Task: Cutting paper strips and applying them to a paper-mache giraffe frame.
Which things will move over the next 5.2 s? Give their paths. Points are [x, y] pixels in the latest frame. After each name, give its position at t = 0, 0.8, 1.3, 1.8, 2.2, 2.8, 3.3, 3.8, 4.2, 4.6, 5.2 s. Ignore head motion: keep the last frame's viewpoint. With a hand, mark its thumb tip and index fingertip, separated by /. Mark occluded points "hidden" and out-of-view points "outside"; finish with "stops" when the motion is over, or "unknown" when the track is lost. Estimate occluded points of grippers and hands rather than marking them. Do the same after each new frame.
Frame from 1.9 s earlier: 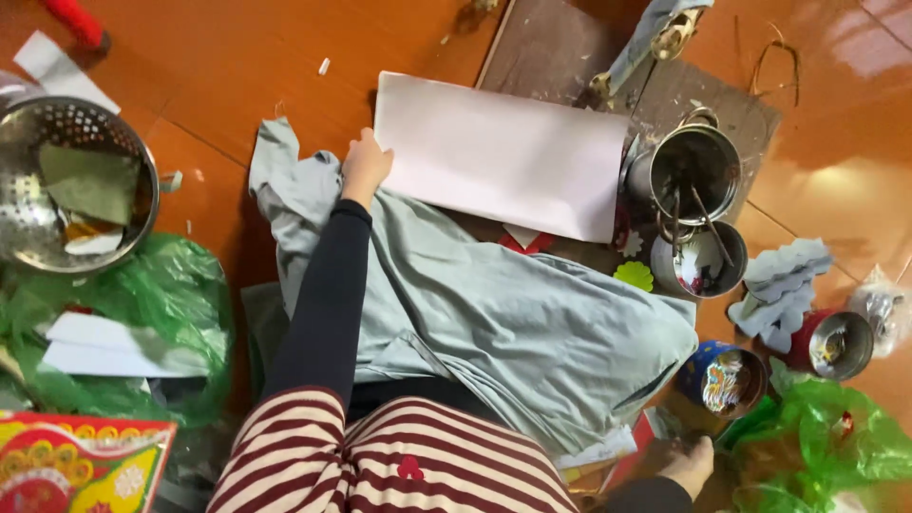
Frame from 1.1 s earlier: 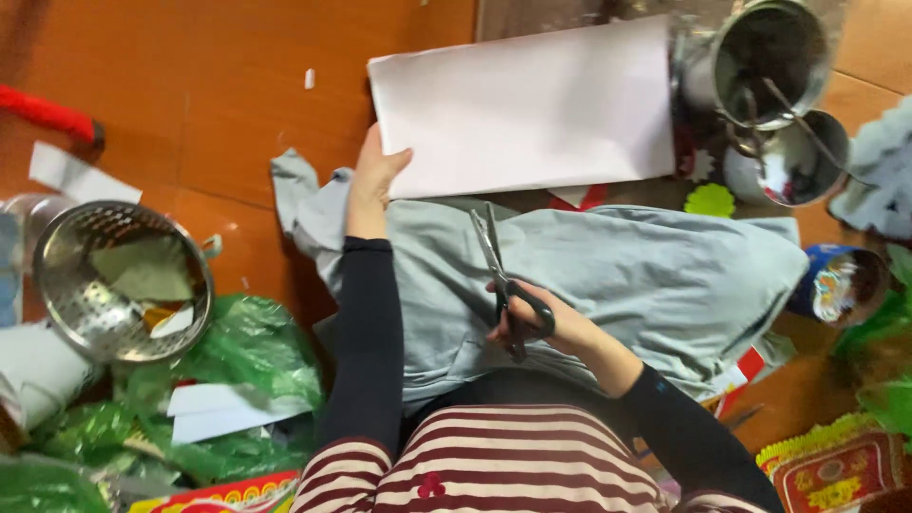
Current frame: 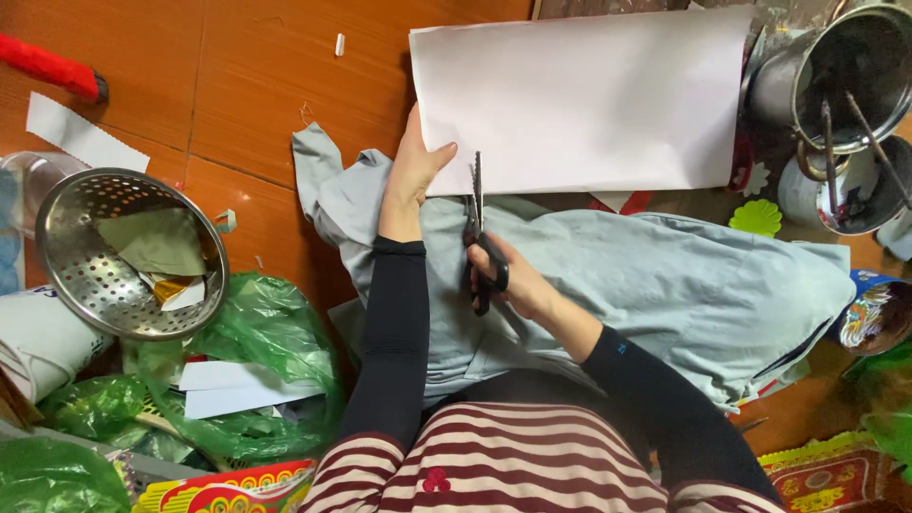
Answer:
black-handled pinking shears: [477, 235] [478, 220] [482, 207] [470, 185] [475, 172] [472, 123] [472, 103] [525, 140] [597, 221] [598, 234] [520, 260]
large white paper sheet: [577, 103] [577, 115] [592, 111] [582, 116] [580, 119] [578, 110] [582, 110] [597, 120] [597, 120] [606, 136] [603, 131]
white zigzag-edged paper strip: hidden hidden hidden hidden hidden hidden hidden [403, 94] [360, 97] stops
left hand: [454, 149]/[438, 94] [449, 146]/[434, 99] [456, 142]/[437, 94] [451, 120]/[429, 65] [451, 118]/[429, 64] [450, 115]/[420, 66] [450, 115]/[421, 65] [406, 97]/[366, 42] [430, 119]/[419, 105] [468, 151]/[459, 136] [488, 167]/[468, 115]
right hand: [474, 248]/[467, 250] [481, 216]/[465, 227] [467, 209]/[469, 224] [466, 186]/[459, 202] [473, 167]/[462, 185] [459, 136]/[463, 148] [452, 113]/[458, 110] [506, 165]/[524, 132] [576, 232]/[582, 221] [575, 237]/[585, 231] [520, 261]/[514, 235]

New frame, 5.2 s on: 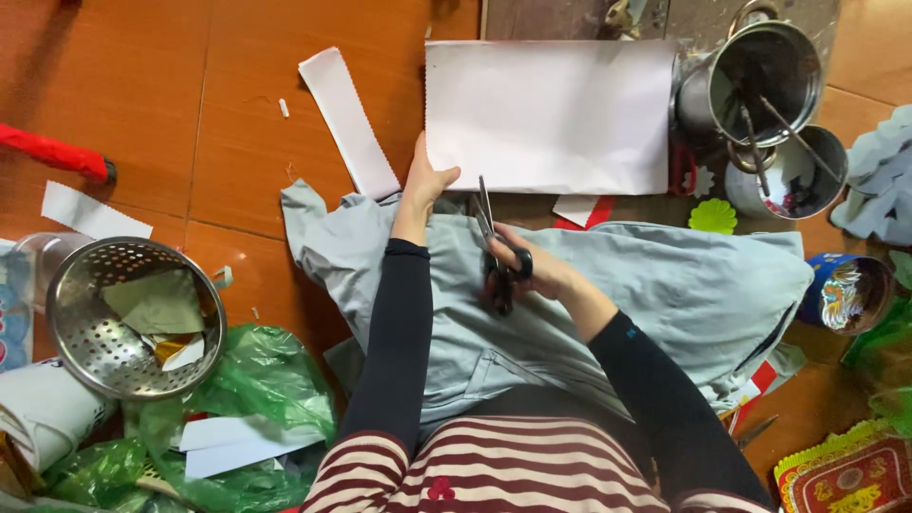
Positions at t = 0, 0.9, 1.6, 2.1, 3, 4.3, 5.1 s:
black-handled pinking shears: [494, 245] [477, 221] [465, 176] [458, 138] [452, 102] [522, 250] [502, 222]
white zigzag-edged paper strip: hidden hidden hidden hidden [436, 127] [378, 120] [378, 120]
left hand: [460, 171]/[438, 129] [456, 172]/[434, 130] [441, 153]/[417, 105] [438, 154]/[415, 105] [434, 156]/[414, 103] [485, 172]/[466, 148] [485, 174]/[467, 140]
right hand: [492, 242]/[489, 226] [468, 216]/[472, 197] [454, 183]/[460, 162] [442, 152]/[453, 129] [434, 113]/[448, 85] [532, 244]/[520, 226] [485, 231]/[498, 200]

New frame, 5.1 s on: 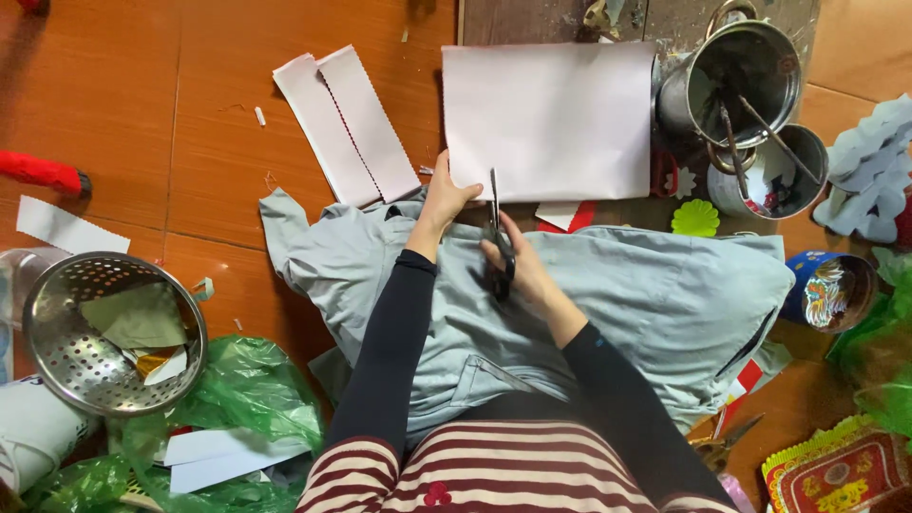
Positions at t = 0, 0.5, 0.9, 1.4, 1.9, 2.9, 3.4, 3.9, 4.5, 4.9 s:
black-handled pinking shears: [497, 235] [497, 228] [492, 238] [488, 213] [489, 180] [513, 173] [582, 183] [579, 175] [531, 275] [517, 239]
large white paper sheet: [549, 123] [544, 149] [541, 156] [540, 160] [548, 157] [625, 173] [625, 173] [624, 159] [587, 143] [581, 145]
white zigzag-edged paper strip: hidden hidden hidden hidden hidden [333, 122] [311, 143] stops
left hand: [480, 185]/[462, 150] [476, 185]/[463, 149] [464, 171]/[436, 126] [466, 175]/[441, 129] [470, 178]/[451, 128] [387, 160]/[346, 121] [498, 192]/[484, 177] [534, 193]/[521, 174] [503, 189]/[484, 150] [504, 192]/[486, 150]
right hand: [481, 245]/[493, 212] [487, 240]/[495, 212] [481, 247]/[491, 211] [472, 219]/[486, 182] [475, 181]/[489, 147] [498, 191]/[520, 148] [558, 201]/[584, 182] [559, 195]/[580, 179] [535, 277]/[529, 249] [505, 254]/[514, 219]

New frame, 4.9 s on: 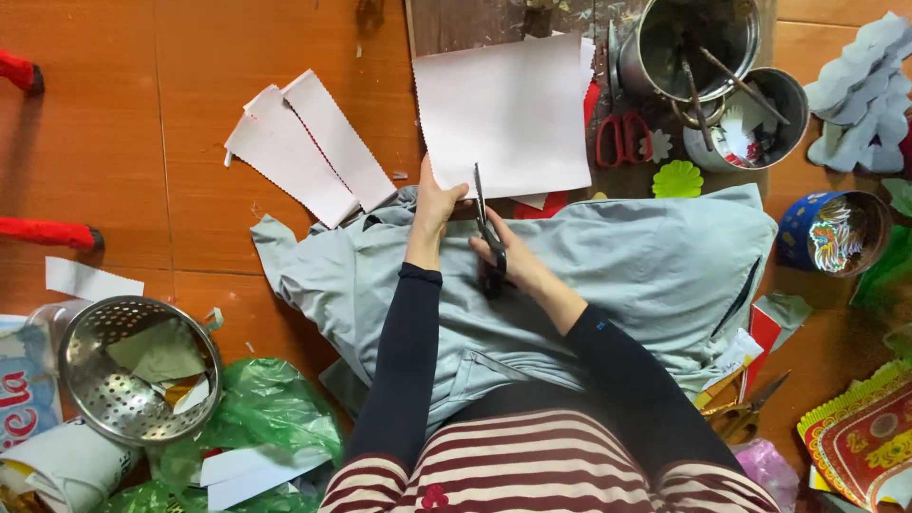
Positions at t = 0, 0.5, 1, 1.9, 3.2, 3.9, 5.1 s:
black-handled pinking shears: [484, 228] [481, 220] [471, 202] [463, 183] [516, 190] [520, 184] [490, 248]
large white paper sheet: [502, 118] [503, 136] [487, 153] [479, 152] [489, 171] [498, 161] [473, 136]
left hand: [466, 184]/[443, 147] [471, 194]/[449, 160] [447, 176]/[420, 134] [442, 179]/[413, 140] [350, 172]/[314, 155] [484, 219]/[472, 192] [464, 204]/[437, 169]
right hand: [472, 244]/[481, 209] [466, 230]/[477, 194] [463, 219]/[467, 187] [446, 190]/[457, 153] [503, 213]/[523, 168] [504, 213]/[530, 170] [479, 263]/[484, 227]

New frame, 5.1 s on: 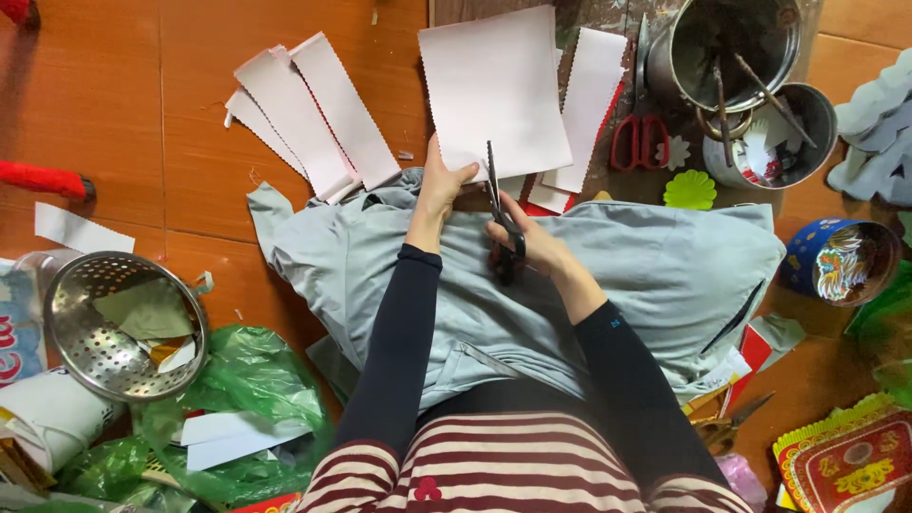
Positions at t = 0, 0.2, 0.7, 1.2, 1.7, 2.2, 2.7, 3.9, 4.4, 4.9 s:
black-handled pinking shears: [499, 214] [497, 217] [495, 213] [487, 204] [483, 169] [487, 143] [492, 120] [528, 155] [526, 159] [549, 147]
large white paper sheet: [494, 94] [498, 104] [503, 124] [510, 138] [498, 139] [501, 133] [517, 133] [517, 133] [508, 132] [502, 122]
white zigzag-edged paper strip: hidden hidden hidden hidden hidden hidden [464, 136] [291, 133] stops
left hand: [477, 166]/[452, 127] [478, 166]/[455, 126] [476, 160]/[455, 129] [475, 168]/[453, 124] [468, 170]/[452, 128] [470, 168]/[447, 119] [474, 175]/[458, 124] [438, 148]/[429, 136] [487, 169]/[465, 156] [468, 173]/[462, 144]
right hand: [486, 227]/[495, 192] [481, 233]/[492, 193] [478, 222]/[492, 184] [470, 203]/[485, 170] [475, 176]/[482, 151] [473, 155]/[484, 124] [473, 132]/[489, 96] [505, 167]/[536, 126] [504, 171]/[534, 132] [526, 157]/[558, 122]

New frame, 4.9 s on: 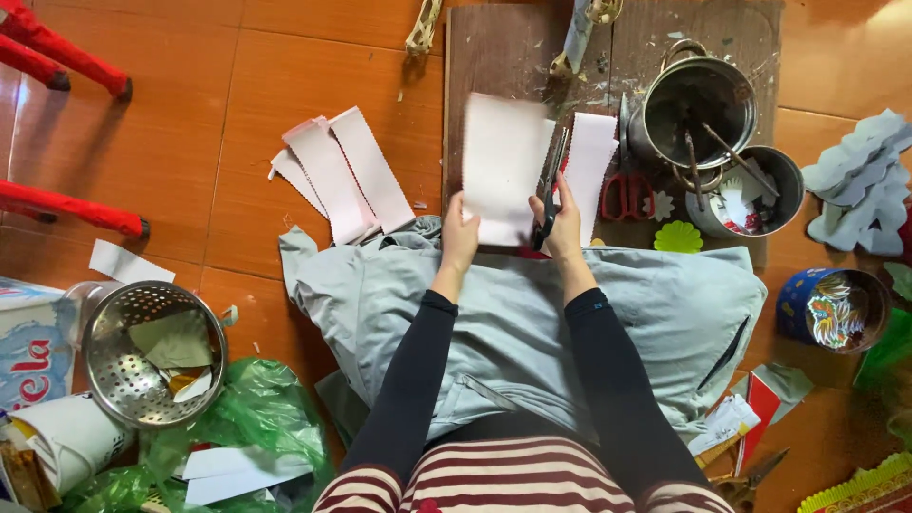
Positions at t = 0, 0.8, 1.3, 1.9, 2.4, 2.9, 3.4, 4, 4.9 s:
black-handled pinking shears: [549, 192] [494, 260] [490, 255] [484, 247] [481, 244] [484, 226] [491, 205] [499, 214] [574, 223]
large white paper sheet: [506, 171] [474, 164] [473, 163] [474, 173] [480, 200] [485, 212] [513, 201] [504, 205] [490, 207]
white zigzag-edged paper strip: hidden hidden hidden hidden hidden hidden [472, 224] [459, 217] [340, 186]
left hand: [476, 216]/[471, 191] [470, 208]/[455, 190] [470, 207]/[454, 188] [471, 216]/[457, 194] [468, 221]/[454, 189] [468, 218]/[453, 185] [475, 224]/[461, 189] [461, 218]/[443, 187] [332, 195]/[302, 180]
right hand: [528, 201]/[556, 171] [487, 271]/[497, 238] [477, 271]/[493, 233] [469, 258]/[478, 228] [471, 254]/[483, 230] [476, 242]/[483, 219] [477, 216]/[489, 193] [491, 219]/[506, 185] [497, 278]/[484, 253]

